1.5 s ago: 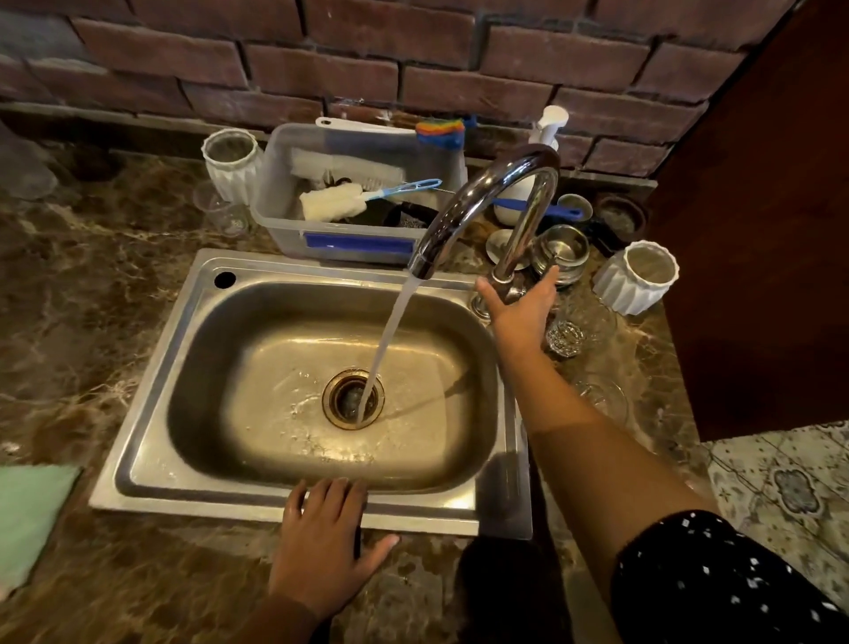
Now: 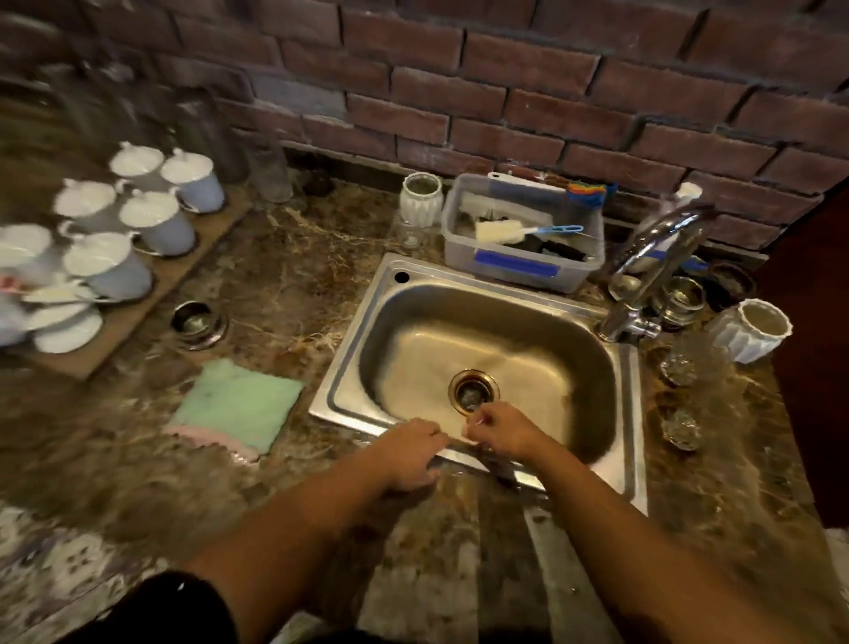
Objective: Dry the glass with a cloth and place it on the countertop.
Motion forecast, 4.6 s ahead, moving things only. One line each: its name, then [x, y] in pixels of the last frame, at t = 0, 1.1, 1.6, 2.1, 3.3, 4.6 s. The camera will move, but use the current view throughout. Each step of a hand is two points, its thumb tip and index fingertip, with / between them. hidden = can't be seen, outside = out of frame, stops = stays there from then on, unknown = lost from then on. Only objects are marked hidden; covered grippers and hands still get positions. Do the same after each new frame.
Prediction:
green and pink cloth: [236, 409] [250, 408] [304, 380] [569, 442] [812, 575] [778, 390]
clear drinking glass: [685, 428] [685, 428] [685, 428] [685, 428] [685, 421] [674, 359]
left hand: [440, 467]/[444, 442] [226, 377]/[215, 371] [277, 344]/[266, 350] [573, 397]/[575, 381] [719, 455]/[755, 407] [789, 315]/[756, 340]
right hand: [463, 431]/[471, 440] [272, 392]/[280, 388] [338, 351]/[344, 343] [640, 402]/[548, 375] outside/[820, 540] [723, 406]/[801, 316]

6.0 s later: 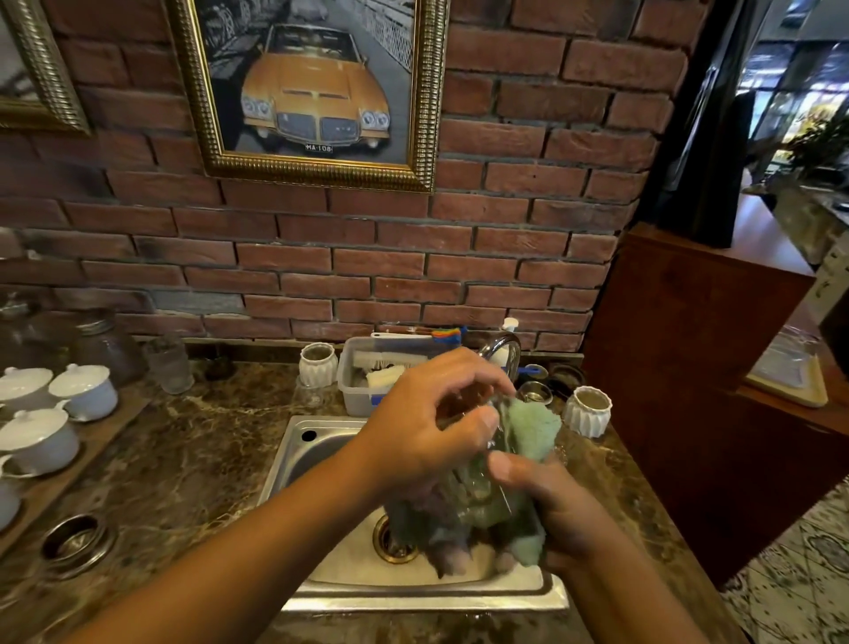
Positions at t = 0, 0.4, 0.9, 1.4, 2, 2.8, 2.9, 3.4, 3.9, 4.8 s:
green and pink cloth: [511, 485] [503, 438] [504, 482] [507, 433] [473, 532] [472, 537] [503, 489] [510, 459] [521, 460] [439, 475]
clear drinking glass: [475, 465] [470, 431] [473, 456] [473, 417] [470, 467] [467, 473] [470, 445] [467, 439] [435, 472] [425, 506]
left hand: [495, 407]/[512, 394] [496, 396]/[497, 352] [495, 415]/[514, 355] [503, 399]/[497, 365] [489, 421]/[509, 372] [483, 434]/[489, 367] [472, 424]/[461, 362] [433, 423]/[467, 434] [404, 437]/[454, 458] [403, 458]/[441, 478]
right hand: [476, 480]/[456, 407] [441, 474]/[448, 421] [474, 511]/[447, 437] [441, 478]/[456, 416] [487, 490]/[431, 463] [484, 494]/[433, 463] [452, 474]/[443, 443] [450, 467]/[458, 450] [506, 449]/[494, 436] [449, 506]/[416, 452]

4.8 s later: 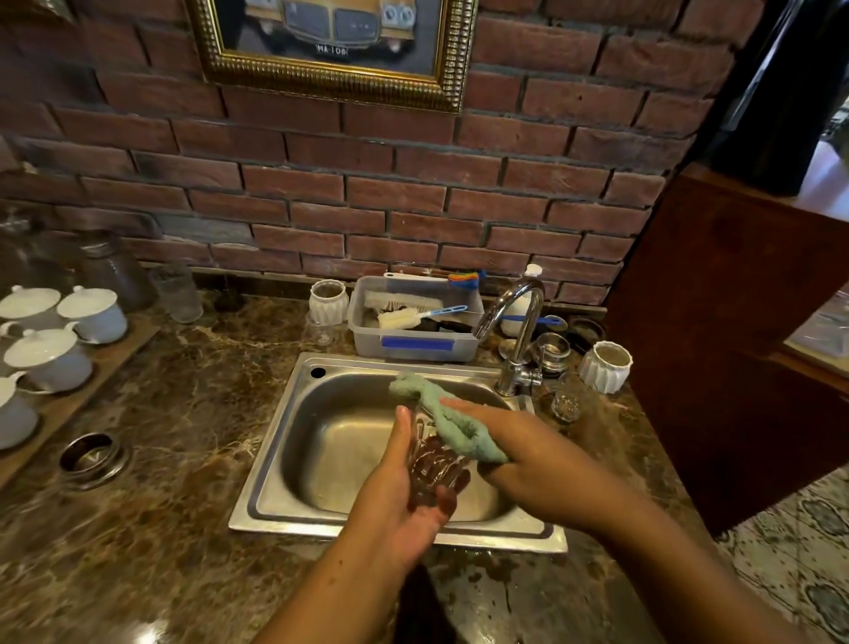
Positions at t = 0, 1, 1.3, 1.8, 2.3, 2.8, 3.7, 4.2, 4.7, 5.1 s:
green and pink cloth: [451, 422] [481, 465] [459, 476] [467, 519] [464, 492] [497, 521] [497, 513] [472, 518] [520, 487] [480, 503]
clear drinking glass: [435, 454] [445, 450] [432, 465] [443, 492] [441, 479] [461, 507] [464, 495] [440, 490] [469, 470] [451, 480]
left hand: [413, 403]/[452, 425] [439, 414]/[446, 416] [435, 411]/[452, 444] [447, 447]/[447, 444] [433, 428]/[451, 454] [448, 469]/[464, 463] [464, 464]/[469, 450] [431, 424]/[455, 452] [459, 437]/[476, 436] [430, 423]/[451, 445]
right hand: [461, 455]/[428, 397] [445, 473]/[432, 448] [437, 516]/[435, 514] [450, 502]/[417, 458] [423, 525]/[421, 511] [473, 513]/[447, 466] [482, 461]/[448, 447] [420, 536]/[416, 528] [473, 490]/[457, 466] [428, 532]/[414, 506]

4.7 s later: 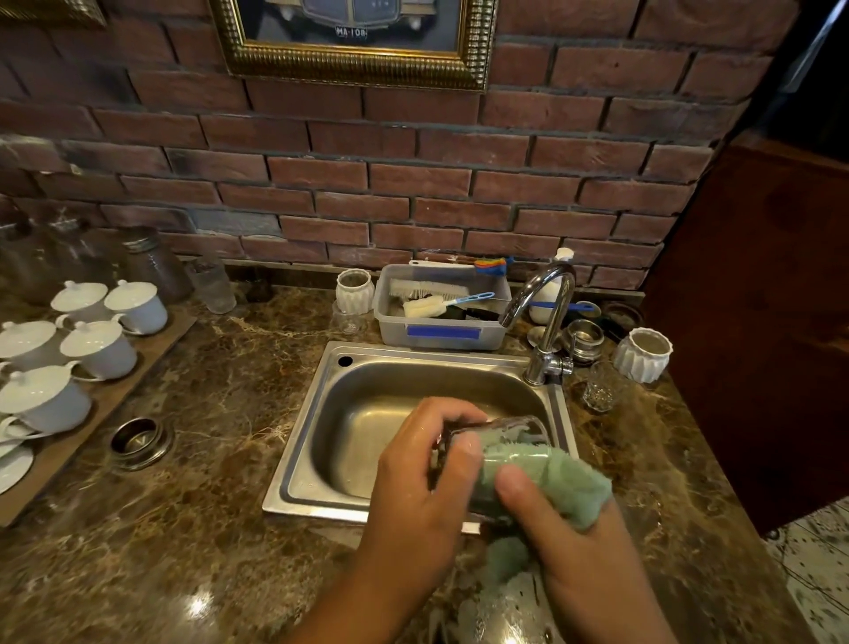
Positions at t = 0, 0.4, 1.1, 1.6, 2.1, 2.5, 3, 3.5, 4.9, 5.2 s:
green and pink cloth: [544, 485] [501, 500] [489, 501] [515, 503] [494, 499] [515, 505] [495, 499] [526, 505] [514, 481] [493, 439]
clear drinking glass: [491, 465] [473, 474] [454, 475] [485, 477] [465, 476] [482, 487] [464, 472] [488, 488] [476, 520] [458, 493]
left hand: [479, 430]/[498, 429] [451, 414]/[473, 437] [449, 419]/[483, 443] [478, 454]/[489, 430] [457, 424]/[477, 437] [480, 455]/[490, 439] [459, 414]/[481, 437] [490, 460]/[501, 443] [484, 429]/[553, 483] [435, 420]/[504, 440]
right hand: [493, 486]/[477, 460] [447, 527]/[433, 500] [445, 517]/[453, 507] [507, 459]/[456, 425] [439, 525]/[448, 524] [504, 464]/[453, 434] [440, 519]/[442, 509] [513, 455]/[477, 435] [476, 450]/[471, 471] [504, 428]/[480, 417]

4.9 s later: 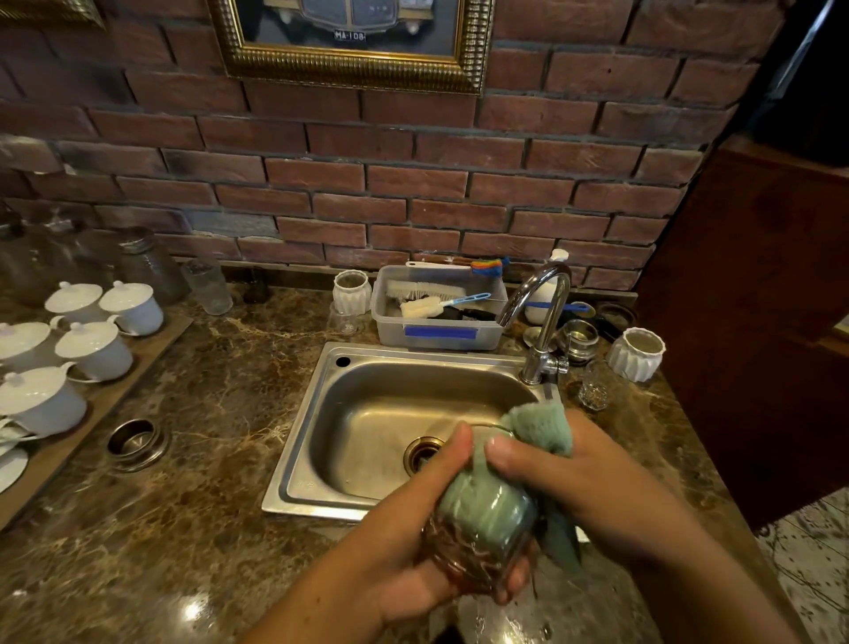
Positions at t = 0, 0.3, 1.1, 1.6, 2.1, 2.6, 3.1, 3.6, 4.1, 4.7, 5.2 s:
green and pink cloth: [517, 471] [495, 432] [344, 568] [269, 569] [285, 551] [400, 544] [611, 526] [662, 494] [666, 472] [735, 356] [585, 372]
clear drinking glass: [480, 511] [462, 487] [307, 513] [209, 528] [192, 531] stops
clear drinking glass: [597, 389] [597, 389] [597, 389] [597, 389] [597, 389] [597, 389] [597, 389] [598, 390] [588, 386] [601, 365] [524, 377]
left hand: [487, 422]/[554, 475] [439, 415]/[506, 434] [320, 564]/[295, 473] [220, 560]/[193, 500] [216, 547]/[171, 508] [347, 483]/[312, 431] [605, 492]/[589, 452] [631, 392]/[625, 356] [619, 399]/[623, 374] [663, 319]/[646, 319] [576, 330]/[567, 322]
right hand: [480, 442]/[475, 463] [507, 422]/[483, 412] [342, 493]/[305, 514] [268, 522]/[266, 538] [297, 501]/[284, 515] [413, 495]/[376, 506] [626, 475]/[567, 480] [700, 488]/[654, 461] [688, 438]/[642, 432] [719, 361]/[700, 328] [515, 406]/[537, 354]

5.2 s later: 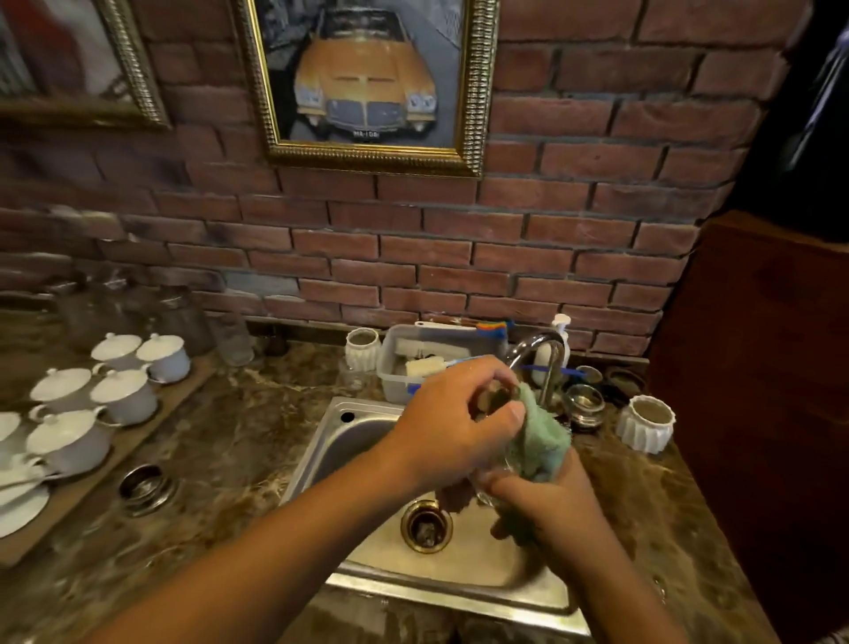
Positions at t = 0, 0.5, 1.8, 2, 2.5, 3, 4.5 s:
green and pink cloth: [535, 445] [479, 451] [465, 465] [453, 528] [448, 454] [451, 522] [497, 437]
clear drinking glass: [494, 445] [460, 439] [435, 459] [438, 519] [436, 456] [446, 517] [452, 427]
left hand: [519, 405]/[522, 395] [470, 409]/[479, 380] [436, 441]/[430, 400] [422, 485]/[440, 410] [443, 424]/[448, 414] [422, 481]/[465, 408] [481, 472]/[435, 394]
right hand: [469, 476]/[489, 425] [421, 486]/[438, 423] [402, 528]/[414, 442] [416, 540]/[389, 458] [389, 517]/[428, 406] [416, 544]/[377, 454] [416, 517]/[456, 445]

